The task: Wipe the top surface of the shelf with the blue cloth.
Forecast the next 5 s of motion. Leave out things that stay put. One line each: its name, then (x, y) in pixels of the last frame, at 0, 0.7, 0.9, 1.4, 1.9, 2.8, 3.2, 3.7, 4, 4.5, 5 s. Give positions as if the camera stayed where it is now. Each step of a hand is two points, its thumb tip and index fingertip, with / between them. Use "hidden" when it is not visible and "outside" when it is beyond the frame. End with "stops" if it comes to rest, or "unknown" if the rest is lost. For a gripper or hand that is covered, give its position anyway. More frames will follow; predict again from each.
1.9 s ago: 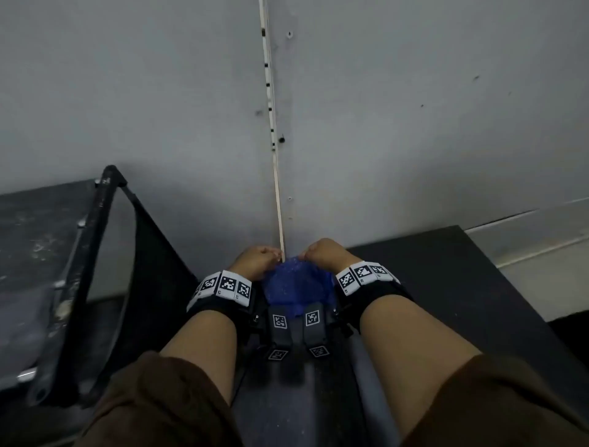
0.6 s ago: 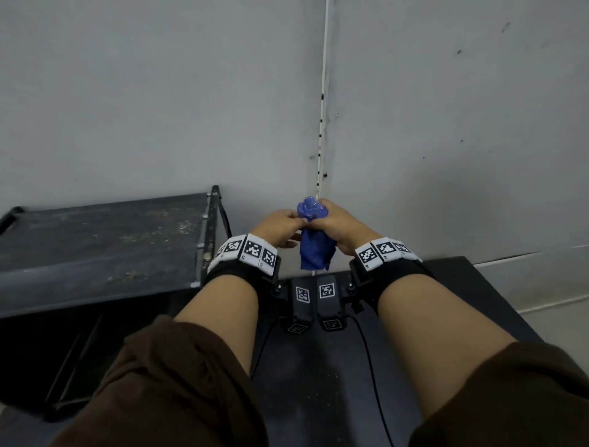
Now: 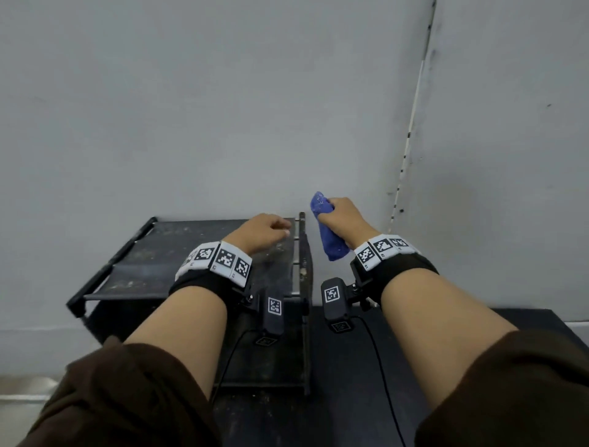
blue cloth: (329, 230) (318, 241) (317, 241) (327, 256) (343, 267) (354, 288) (358, 289) (287, 255) (297, 279) (290, 278) (265, 243)
left hand: (287, 232)/(289, 224) (275, 250)/(270, 232) (274, 250)/(270, 232) (277, 250)/(272, 233) (297, 253)/(289, 234) (307, 264)/(309, 261) (289, 258)/(306, 254) (301, 248)/(283, 223) (310, 283)/(314, 264) (293, 281)/(301, 265) (266, 253)/(270, 237)
right hand: (321, 217)/(325, 221) (311, 224)/(297, 227) (312, 228)/(295, 226) (320, 240)/(300, 236) (341, 250)/(317, 247) (349, 277)/(322, 283) (348, 278)/(323, 281) (304, 211)/(292, 232) (316, 266)/(308, 263) stops

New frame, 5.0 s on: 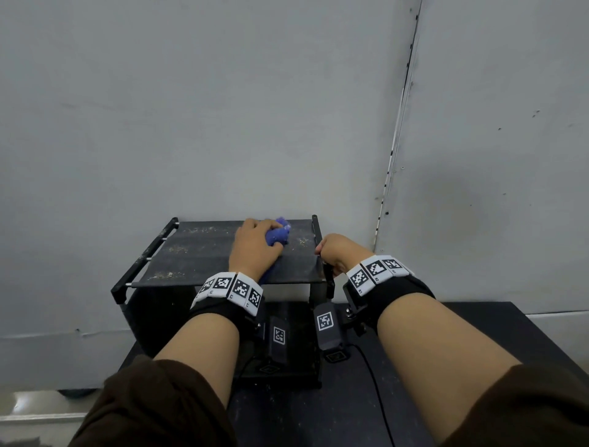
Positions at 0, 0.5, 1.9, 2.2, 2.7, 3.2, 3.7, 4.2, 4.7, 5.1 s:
blue cloth: (277, 236) (289, 237) (287, 211) (291, 223) (298, 225) (307, 231) (307, 234) (303, 243) (310, 251) (303, 267)
left hand: (279, 244)/(281, 231) (279, 240)/(283, 238) (282, 222)/(287, 214) (285, 228)/(288, 225) (292, 229)/(296, 226) (297, 231)/(312, 230) (294, 240)/(310, 236) (296, 252)/(310, 245) (311, 260)/(319, 254) (295, 273)/(305, 271)
right hand: (324, 254)/(314, 251) (317, 255)/(314, 252) (312, 240)/(318, 230) (313, 241)/(318, 231) (316, 241)/(318, 232) (318, 241)/(317, 231) (316, 246)/(318, 238) (321, 250)/(319, 249) (319, 254)/(316, 253) (324, 252)/(324, 255)

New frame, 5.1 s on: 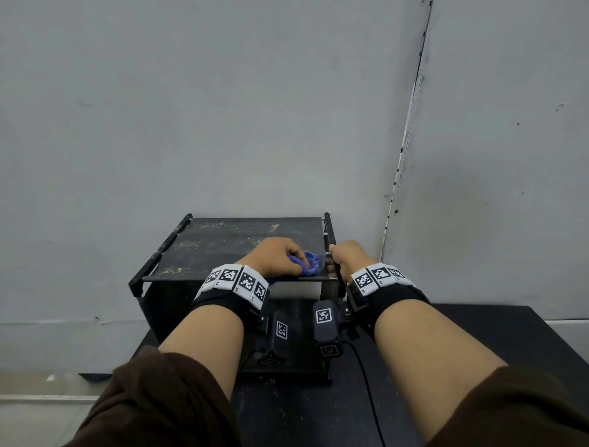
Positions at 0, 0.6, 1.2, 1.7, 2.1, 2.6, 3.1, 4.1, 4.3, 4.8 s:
blue cloth: (306, 264) (323, 220) (346, 217) (342, 236) (340, 255) (309, 261) (314, 242) (301, 236) (285, 245) (329, 226)
left hand: (298, 270)/(308, 268) (313, 225)/(328, 218) (336, 222)/(345, 223) (330, 238)/(347, 238) (327, 255)/(347, 256) (307, 251)/(316, 253) (311, 226)/(318, 220) (215, 249)/(216, 241) (220, 246)/(221, 238) (243, 243)/(248, 232)
right hand: (329, 250)/(329, 252) (354, 249)/(344, 253) (349, 249)/(348, 252) (359, 257)/(348, 250) (358, 256)/(351, 253) (366, 261)/(357, 259) (316, 214)/(319, 216) (311, 241)/(304, 235) (290, 239)/(274, 235) (334, 227)/(333, 227)

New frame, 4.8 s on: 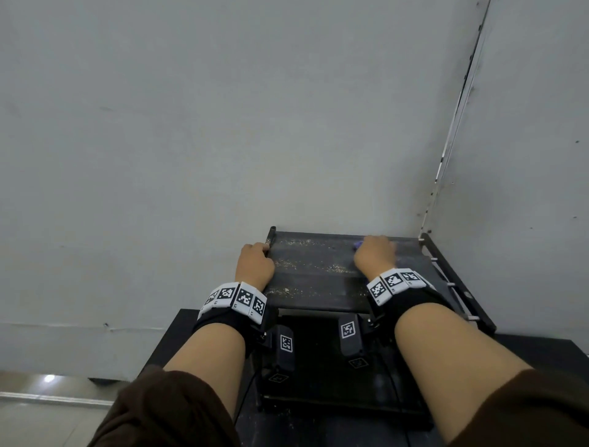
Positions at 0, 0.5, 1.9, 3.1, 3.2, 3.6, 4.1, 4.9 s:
blue cloth: (357, 245) (343, 241) (336, 275) (327, 233) (304, 236) (289, 235) (278, 241) (313, 248)
left hand: (264, 261)/(269, 248) (263, 260)/(266, 245) (260, 273)/(271, 252) (269, 250)/(273, 234) (267, 251)/(272, 234) (265, 254)/(269, 231) (263, 258)/(268, 234) (265, 260)/(264, 239)
right hand: (364, 247)/(361, 246) (350, 248)/(337, 244) (349, 284)/(336, 270) (335, 241)/(334, 238) (317, 242)/(312, 238) (304, 239)/(295, 229) (293, 242)/(278, 236) (324, 245)/(318, 243)

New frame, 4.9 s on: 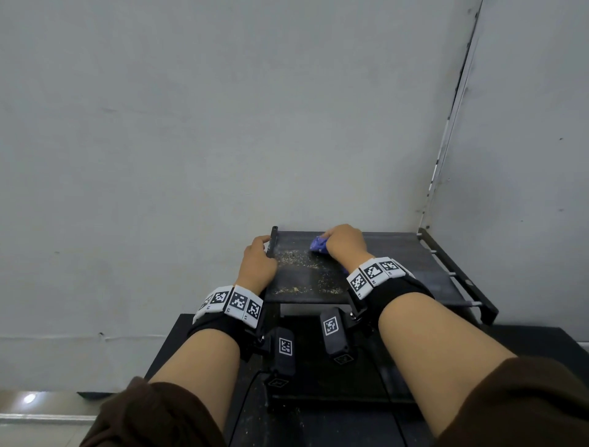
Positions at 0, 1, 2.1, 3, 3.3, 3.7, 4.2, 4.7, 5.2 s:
blue cloth: (319, 245) (291, 257) (300, 273) (250, 211) (259, 221) (270, 236) (264, 252) (263, 268) (270, 247)
left hand: (272, 259)/(269, 238) (270, 266)/(270, 244) (268, 275)/(270, 253) (246, 220)/(252, 198) (260, 235)/(263, 212) (262, 243)/(280, 231) (255, 258)/(274, 247) (253, 269)/(271, 261) (285, 240)/(276, 219)
right hand: (330, 242)/(323, 241) (306, 256)/(290, 252) (313, 279)/(304, 279) (291, 224)/(283, 226) (304, 240)/(299, 241) (305, 239)/(301, 241) (309, 240)/(293, 237) (314, 243)/(294, 244) (281, 213)/(285, 224)

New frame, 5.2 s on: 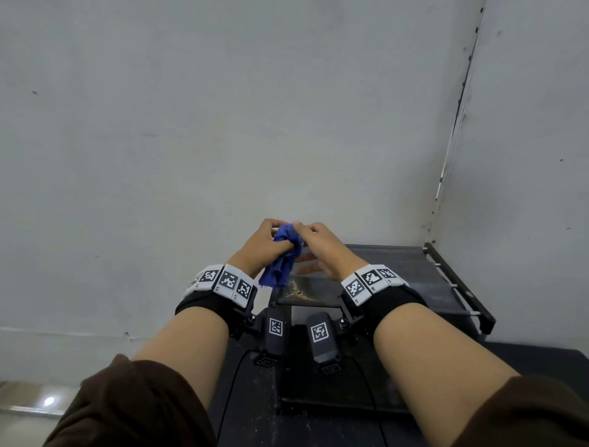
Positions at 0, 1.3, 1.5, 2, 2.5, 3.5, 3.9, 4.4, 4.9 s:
blue cloth: (283, 253) (293, 252) (293, 256) (295, 269) (286, 272) (291, 283) (297, 296) (305, 294) (304, 285)
left hand: (295, 247)/(289, 229) (282, 267)/(284, 258) (281, 266)/(284, 258) (281, 266)/(284, 256) (259, 272)/(271, 266) (276, 283)/(288, 279) (274, 281)/(290, 277) (274, 281)/(293, 275) (269, 277)/(272, 265)
right hand: (293, 224)/(296, 234) (301, 245)/(290, 251) (298, 253)/(286, 254) (300, 260)/(290, 264) (291, 263)/(276, 265) (298, 288)/(283, 282) (302, 288)/(286, 293) (311, 287)/(294, 290) (300, 268)/(286, 272)

